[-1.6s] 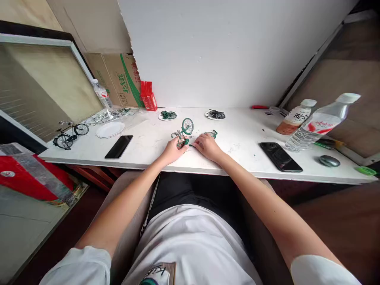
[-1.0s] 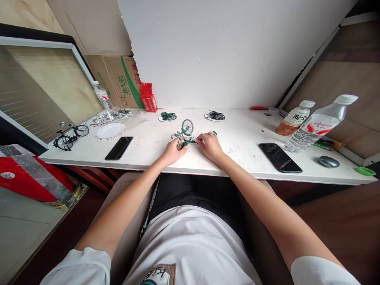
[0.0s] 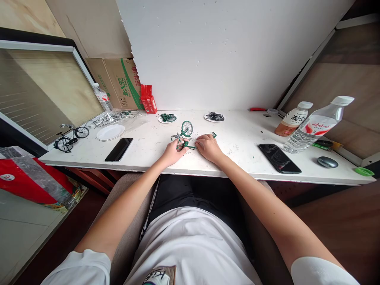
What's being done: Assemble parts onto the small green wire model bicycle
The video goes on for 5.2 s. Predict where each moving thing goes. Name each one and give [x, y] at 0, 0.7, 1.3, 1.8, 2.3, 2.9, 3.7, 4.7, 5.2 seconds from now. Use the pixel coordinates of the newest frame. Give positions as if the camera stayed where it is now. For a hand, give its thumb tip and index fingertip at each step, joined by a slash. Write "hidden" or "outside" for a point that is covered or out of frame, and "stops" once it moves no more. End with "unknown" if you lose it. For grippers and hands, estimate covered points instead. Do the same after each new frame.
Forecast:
right hand: [197, 143]/[195, 144] [202, 143]/[196, 144] [208, 145]/[199, 142] [204, 144]/[200, 144] [206, 146]/[202, 145] [204, 145]/[203, 148] [204, 144]/[203, 148] [204, 141]/[203, 143] [195, 141]/[194, 142]

